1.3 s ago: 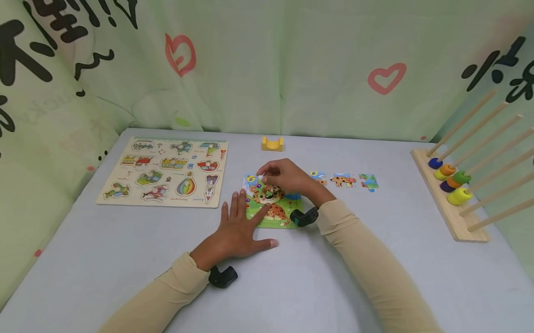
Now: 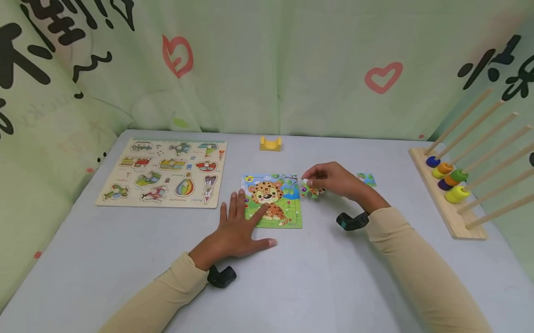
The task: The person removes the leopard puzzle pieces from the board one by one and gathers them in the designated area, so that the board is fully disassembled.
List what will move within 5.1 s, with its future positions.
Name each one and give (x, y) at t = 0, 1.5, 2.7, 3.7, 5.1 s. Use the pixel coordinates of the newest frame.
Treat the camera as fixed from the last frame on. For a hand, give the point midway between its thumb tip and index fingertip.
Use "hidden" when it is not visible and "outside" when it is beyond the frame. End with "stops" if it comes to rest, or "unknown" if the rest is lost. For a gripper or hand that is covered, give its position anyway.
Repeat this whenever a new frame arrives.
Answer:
green puzzle edge piece with leopard cheek: (312, 191) (323, 201) stops
right hand: (312, 181) (323, 185) (283, 173) (270, 178) (277, 177)

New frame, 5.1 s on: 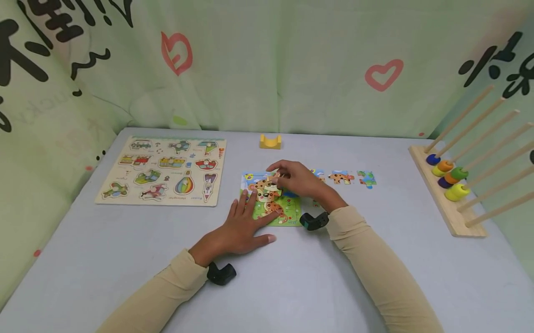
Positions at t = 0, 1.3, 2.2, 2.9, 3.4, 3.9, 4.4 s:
leopard face puzzle piece: (270, 190) (318, 185) (345, 197) (346, 202) stops
right hand: (277, 175) (319, 173) (347, 184) (349, 189) (349, 184) (325, 178) (298, 177)

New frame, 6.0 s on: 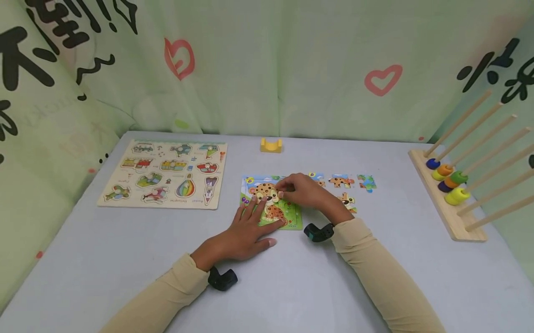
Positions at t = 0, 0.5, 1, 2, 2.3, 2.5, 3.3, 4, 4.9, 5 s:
blue and green puzzle edge piece: (289, 199) (288, 197) (296, 195) (336, 195) (352, 195) (362, 198) (373, 206) stops
right hand: (285, 192) (285, 192) (296, 189) (340, 187) (353, 188) (362, 191) (372, 200) (371, 200) (343, 175) (328, 177)

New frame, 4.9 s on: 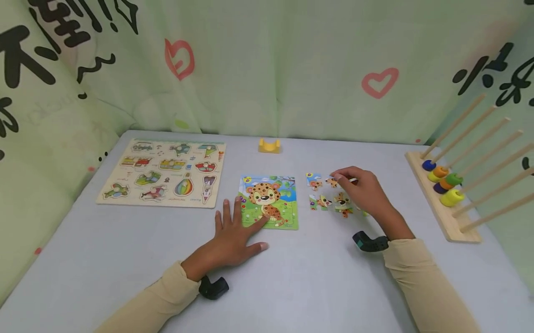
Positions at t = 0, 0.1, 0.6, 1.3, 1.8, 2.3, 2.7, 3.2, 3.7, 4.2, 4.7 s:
green grass puzzle corner piece: (253, 215) (253, 215) (253, 215) (253, 215) (252, 212) (253, 209) (256, 195) (281, 184) (304, 200) (321, 218) (324, 226)
right hand: (339, 175) (325, 177) (276, 184) (254, 188) (251, 191) (257, 200) (262, 183) (285, 176) (307, 190) (323, 208) (328, 216)

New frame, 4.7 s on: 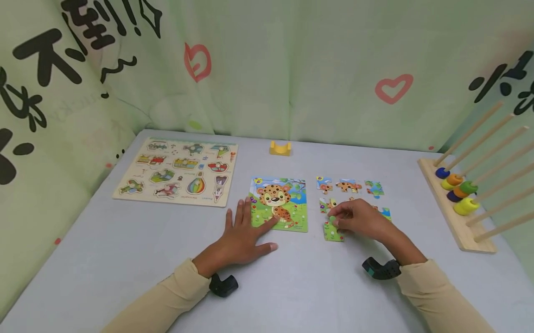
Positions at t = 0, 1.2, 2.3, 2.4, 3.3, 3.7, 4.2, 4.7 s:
green puzzle piece with leopard paws: (280, 220) (280, 220) (280, 220) (280, 220) (275, 216) (285, 206) (319, 211) (349, 225)
right hand: (337, 219) (311, 198) (285, 194) (284, 195) (277, 207) (289, 195) (319, 202) (348, 215)

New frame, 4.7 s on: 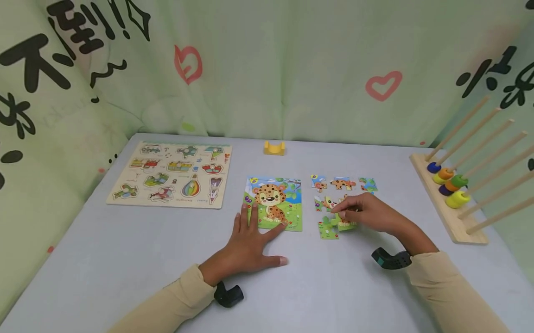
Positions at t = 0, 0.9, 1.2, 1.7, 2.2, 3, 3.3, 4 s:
green puzzle piece with leopard paws: (344, 222) (351, 231) stops
green puzzle corner piece with leopard tail: (291, 218) (291, 218) (291, 218) (291, 218) (291, 218) (291, 217) (290, 215) (302, 212)
right hand: (343, 213) (350, 222) (351, 222) (318, 203) (293, 196) (291, 199) (292, 201) (310, 200)

